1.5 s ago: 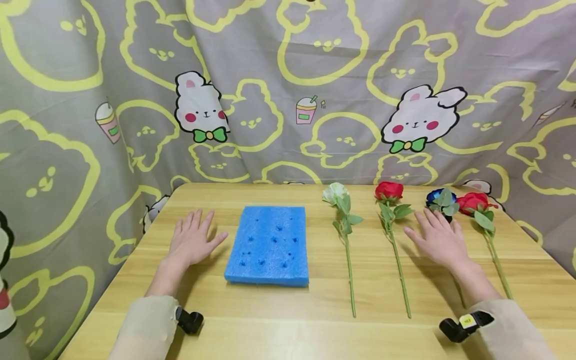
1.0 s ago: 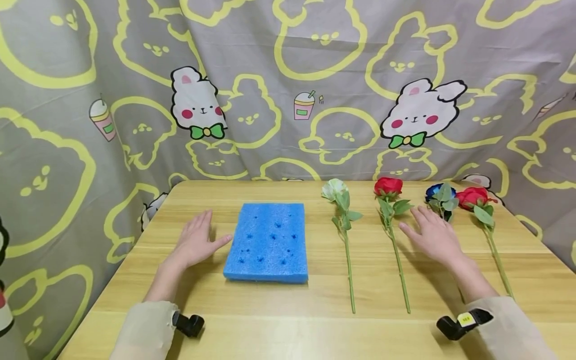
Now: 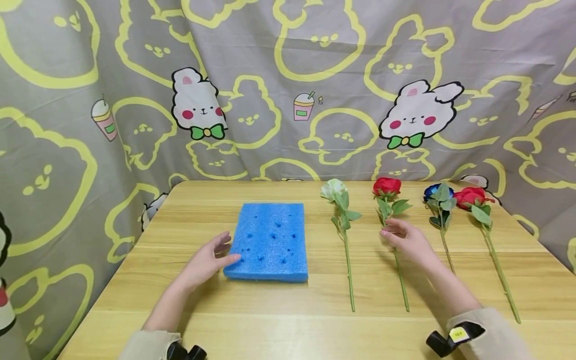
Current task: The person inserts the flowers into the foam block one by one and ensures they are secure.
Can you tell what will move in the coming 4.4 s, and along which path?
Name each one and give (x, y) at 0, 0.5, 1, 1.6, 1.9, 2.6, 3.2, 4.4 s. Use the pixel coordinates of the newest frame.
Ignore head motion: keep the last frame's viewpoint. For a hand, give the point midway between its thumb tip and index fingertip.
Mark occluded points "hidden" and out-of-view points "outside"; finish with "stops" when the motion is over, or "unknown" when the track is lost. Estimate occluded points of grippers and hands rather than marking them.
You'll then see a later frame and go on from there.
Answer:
white rose: (345, 231) (345, 231) (345, 231) (344, 233) (343, 234) (348, 221) (356, 215) (323, 171)
right hand: (385, 226) (361, 236) (352, 240) (347, 245) (347, 250) (350, 245) (352, 236) (320, 202)

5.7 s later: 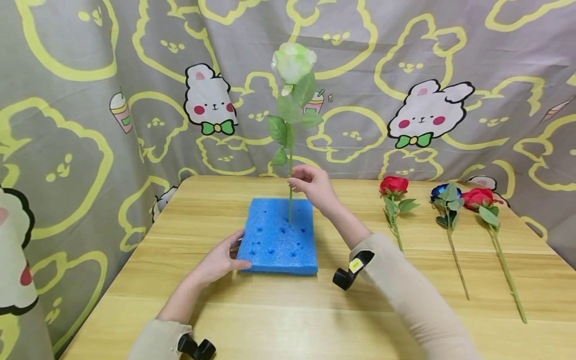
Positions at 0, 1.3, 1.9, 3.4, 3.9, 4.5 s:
white rose: (292, 138) (272, 140) (267, 141) (258, 156) stops
right hand: (290, 176) (268, 173) (265, 174) (260, 193) (265, 192) (297, 191)

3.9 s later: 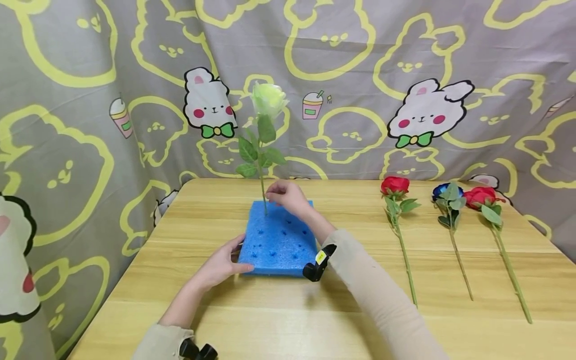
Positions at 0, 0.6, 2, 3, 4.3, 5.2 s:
red rose: (400, 233) (400, 233) (400, 233) (399, 234) (399, 227) (390, 182)
right hand: (266, 195) (297, 193) (414, 241) (403, 250) (401, 250) (382, 212)

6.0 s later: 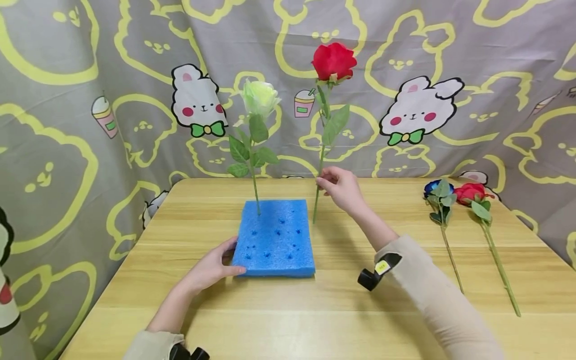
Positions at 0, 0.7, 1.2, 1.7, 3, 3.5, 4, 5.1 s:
red rose: (324, 141) (311, 139) (306, 136) (301, 140) (293, 146) stops
right hand: (318, 179) (301, 174) (297, 175) (294, 181) (291, 188) (292, 192) (292, 192) (317, 186)

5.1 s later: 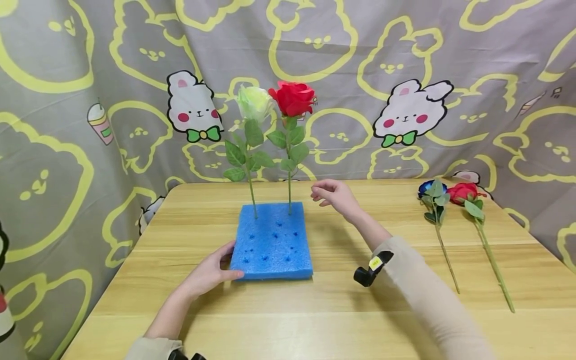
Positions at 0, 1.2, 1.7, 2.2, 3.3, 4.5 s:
right hand: (312, 189) (416, 205) (456, 219) (457, 231) (444, 242) (435, 240)

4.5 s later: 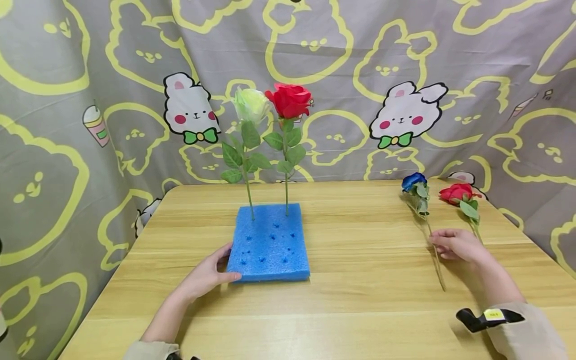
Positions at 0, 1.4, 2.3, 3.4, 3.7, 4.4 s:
blue rose: (428, 222) (423, 196) (394, 179) (288, 173) (263, 181) (236, 197)
right hand: (431, 241) (420, 223) (389, 216) (282, 211) (259, 216) (238, 225)

